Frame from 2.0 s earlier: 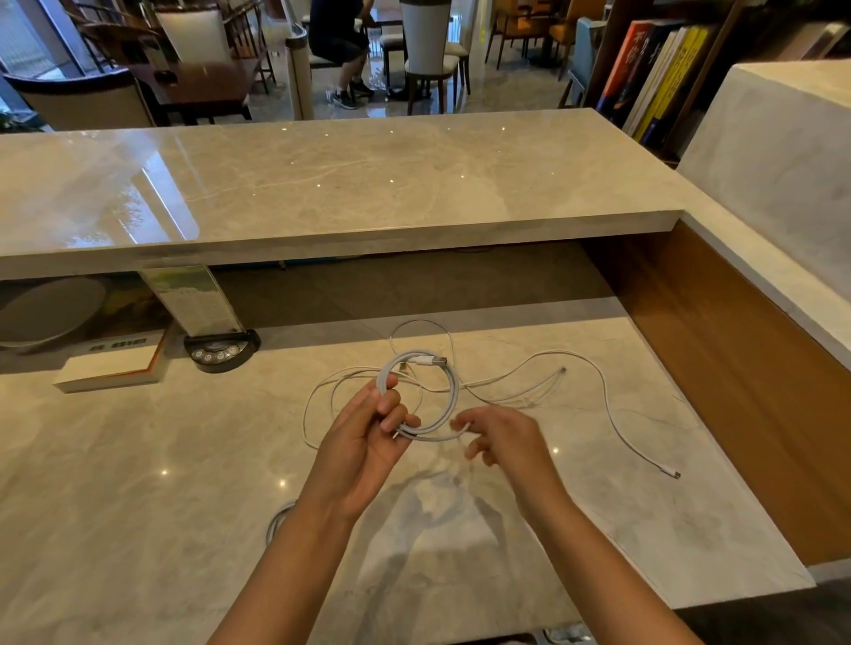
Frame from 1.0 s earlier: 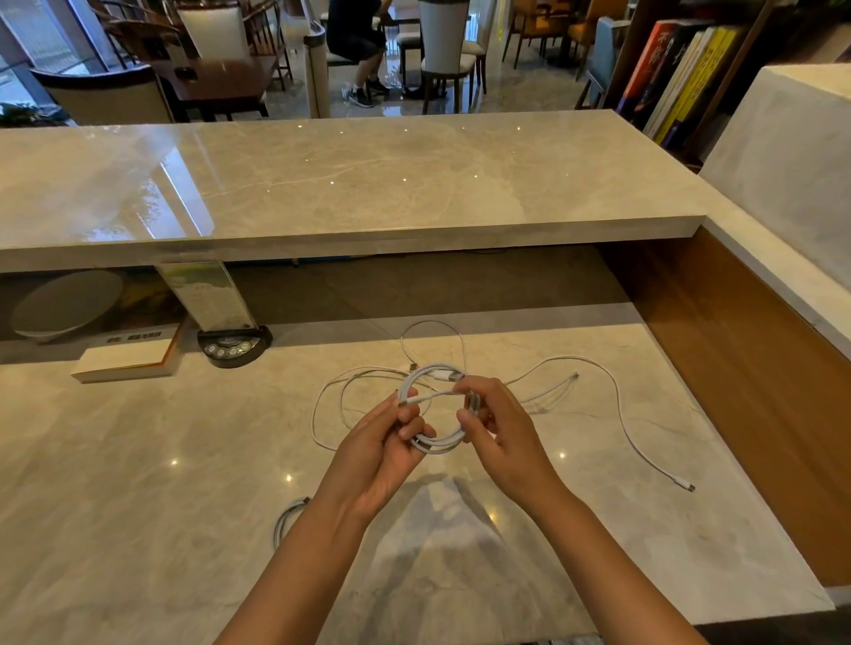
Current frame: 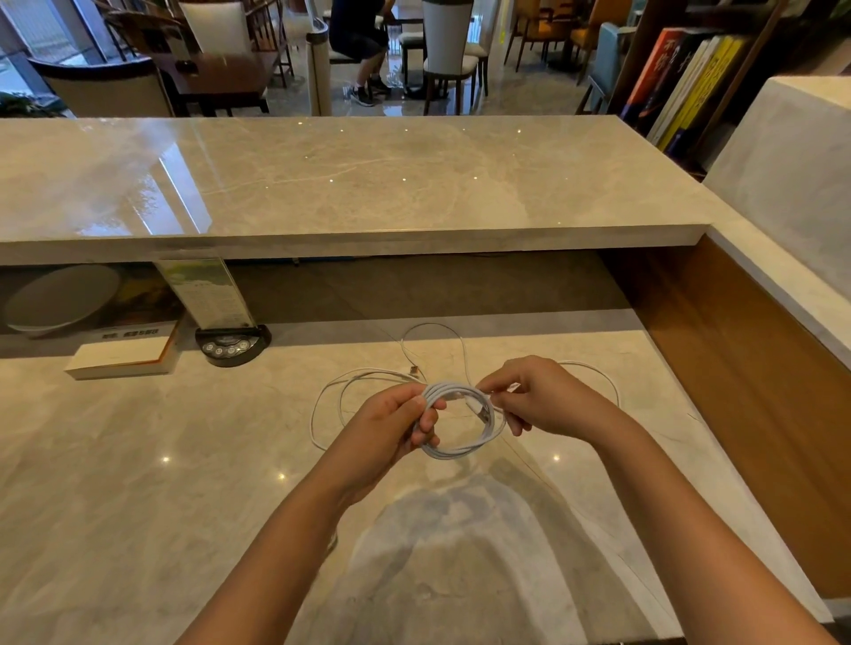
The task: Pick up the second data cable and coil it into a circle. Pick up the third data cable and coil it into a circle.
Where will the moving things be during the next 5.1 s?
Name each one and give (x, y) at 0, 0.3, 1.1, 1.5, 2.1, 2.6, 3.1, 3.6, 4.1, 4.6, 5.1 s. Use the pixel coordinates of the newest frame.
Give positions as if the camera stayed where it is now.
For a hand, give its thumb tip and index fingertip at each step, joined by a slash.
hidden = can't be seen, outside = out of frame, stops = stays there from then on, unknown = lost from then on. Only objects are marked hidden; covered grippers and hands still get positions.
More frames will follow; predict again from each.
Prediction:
white data cable: (459, 420) (450, 422) (461, 459) (444, 471) (443, 441) (322, 477) (295, 535) (298, 535) (323, 541) stops
white data cable: (386, 372) (386, 372) (386, 372) (386, 372) (386, 372) (386, 372) (386, 372) (386, 372) (386, 372) (457, 384) (447, 366)
left hand: (424, 397)/(448, 407) (417, 400)/(436, 414) (447, 424)/(459, 424) (439, 413)/(436, 445) (419, 450)/(427, 419) (298, 483)/(304, 446) (268, 543)/(276, 515) (273, 534)/(282, 512) (355, 453)/(359, 418) (361, 435)/(361, 435) (402, 376)/(415, 381)
right hand: (494, 393)/(468, 400) (481, 394)/(454, 400) (451, 432)/(469, 443) (445, 433)/(452, 430) (459, 413)/(464, 408) (352, 453)/(353, 440) (322, 506)/(325, 505) (320, 507)/(329, 505) (387, 436)/(371, 405) (415, 431)/(412, 431) (536, 305)/(526, 305)

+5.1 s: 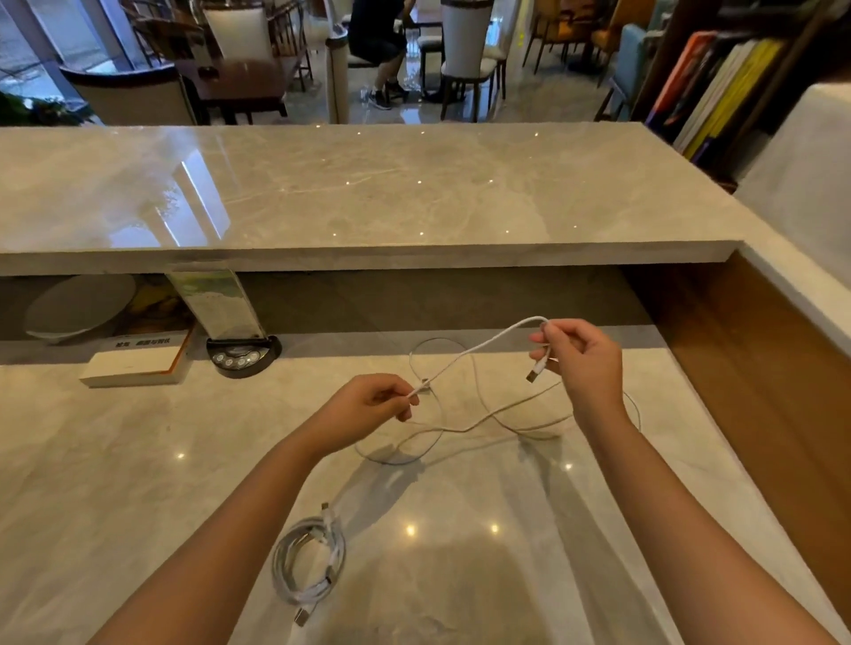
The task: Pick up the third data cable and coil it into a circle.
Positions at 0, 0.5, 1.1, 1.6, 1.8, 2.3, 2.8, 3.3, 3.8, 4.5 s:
white data cable: (459, 399) (516, 421) (537, 419) (538, 439) (531, 437) (537, 421) (493, 391) (453, 413) (465, 434) (442, 402)
left hand: (412, 399)/(425, 404) (490, 379)/(506, 382) (484, 391)/(508, 393) (489, 404)/(505, 409) (481, 404)/(499, 400) (482, 394)/(507, 400) (461, 361)/(477, 361) (430, 364)/(442, 372) (442, 398)/(457, 408) (407, 368)/(427, 363)
right hand: (554, 327)/(543, 326) (500, 415)/(488, 412) (520, 378)/(527, 330) (518, 397)/(505, 388) (527, 383)/(513, 369) (539, 363)/(530, 361) (500, 410)/(472, 417) (530, 442)/(546, 464) (509, 368)/(520, 391) (432, 436)/(456, 423)

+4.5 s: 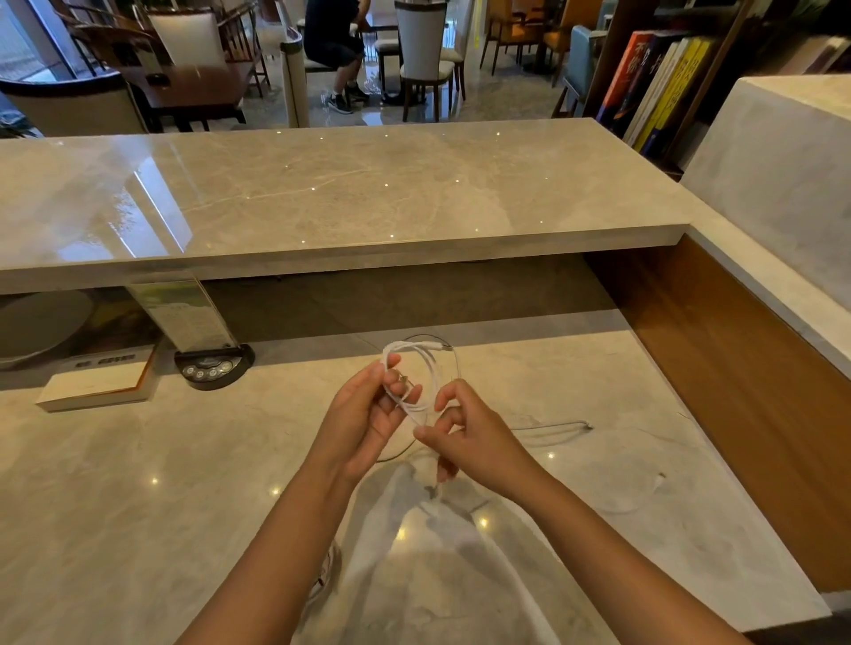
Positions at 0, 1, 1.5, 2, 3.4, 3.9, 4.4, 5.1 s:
white data cable: (414, 380) (423, 413) (412, 390) (431, 437) (434, 466) (433, 430) (404, 406) (438, 438)
left hand: (383, 364)/(402, 357) (407, 395)/(425, 398) (383, 377)/(396, 371) (405, 409)/(423, 415) (424, 421)/(446, 427) (400, 417)/(432, 415) (367, 405)/(382, 406) (402, 425)/(417, 433)
right hand: (412, 428)/(435, 414) (445, 390)/(433, 392) (421, 438)/(425, 459) (500, 420)/(526, 434) (446, 424)/(435, 434) (460, 397)/(448, 405) (482, 379)/(471, 367) (456, 420)/(440, 400)

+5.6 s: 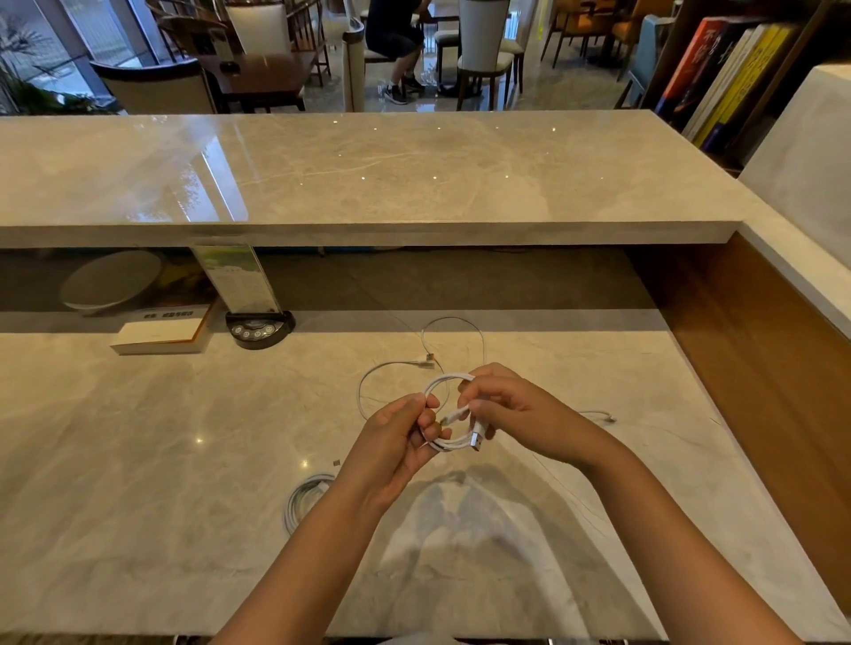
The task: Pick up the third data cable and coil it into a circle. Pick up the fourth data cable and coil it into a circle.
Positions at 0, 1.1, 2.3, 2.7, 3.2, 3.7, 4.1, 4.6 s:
white data cable: (453, 412) (473, 430) (445, 405) (346, 414) (271, 498) (284, 499) (281, 505) (317, 469)
left hand: (425, 398)/(439, 403) (442, 397)/(456, 417) (437, 387)/(453, 399) (353, 418)/(361, 399) (281, 508)/(291, 486) (291, 503)/(294, 479) (299, 477)/(290, 454) (387, 449)/(395, 414)
right hand: (467, 403)/(456, 413) (510, 415)/(487, 427) (451, 381)/(459, 387) (397, 400)/(392, 389) (335, 485)/(329, 473) (345, 488)/(341, 476) (342, 471)/(345, 460) (436, 430)/(422, 404)

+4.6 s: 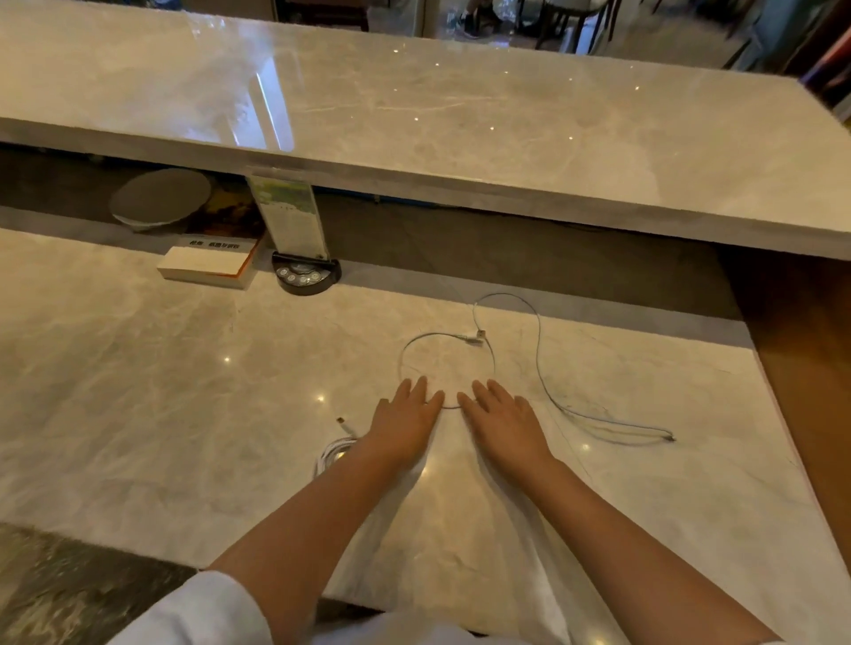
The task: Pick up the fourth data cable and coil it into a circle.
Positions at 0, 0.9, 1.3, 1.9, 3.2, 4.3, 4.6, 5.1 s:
light grey data cable: (529, 306) (507, 359) (503, 356) (508, 352) (533, 406) (536, 393) (542, 391) (551, 396)
left hand: (424, 424)/(436, 389) (459, 348)/(476, 342) (497, 312)/(525, 309) (490, 344)/(508, 365) (537, 371)/(564, 391) (536, 346)/(566, 360) (541, 342)/(572, 366) (536, 363)/(581, 363)
right hand: (478, 415)/(466, 384) (500, 399)/(497, 395) (547, 330)/(557, 300) (631, 294)/(623, 291) (556, 344)/(563, 354) (578, 355)/(586, 349) (599, 353)/(611, 353) (619, 356)/(628, 358)

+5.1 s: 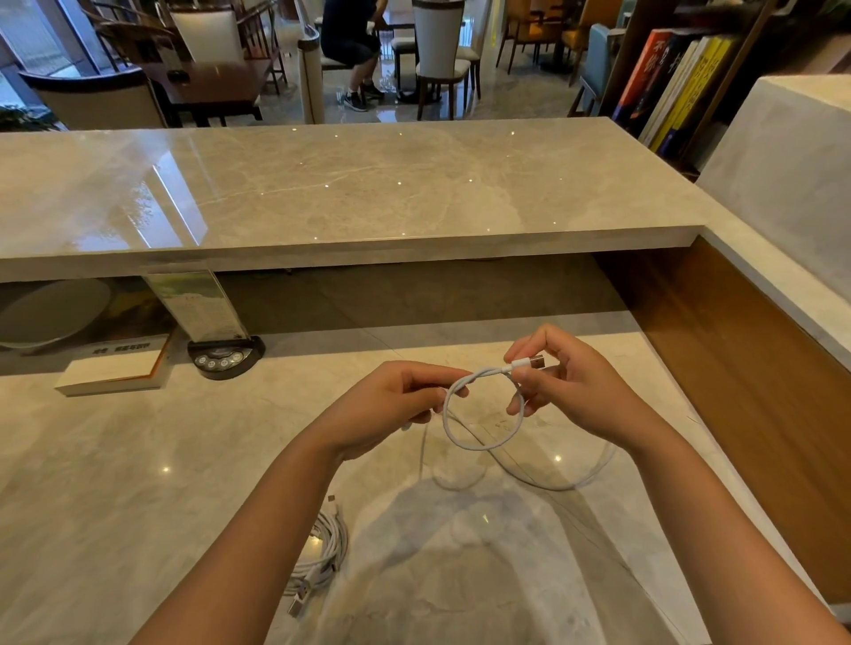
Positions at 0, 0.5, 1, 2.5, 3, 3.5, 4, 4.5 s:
light grey data cable: (481, 416) (480, 414) (418, 386) (408, 375) (389, 378) (420, 413) (403, 390) (407, 374)
left hand: (444, 389)/(480, 380) (450, 385)/(470, 404) (396, 350)/(412, 356) (385, 367)/(404, 360) (356, 352)/(367, 350) (400, 385)/(413, 395) (389, 373)/(413, 369) (382, 370)/(404, 364)
right hand: (508, 366)/(515, 366) (509, 346)/(510, 344) (436, 435)/(428, 456) (398, 396)/(413, 435) (483, 446)/(479, 466) (488, 364)/(515, 368) (405, 397)/(390, 392) (409, 420)/(402, 409)

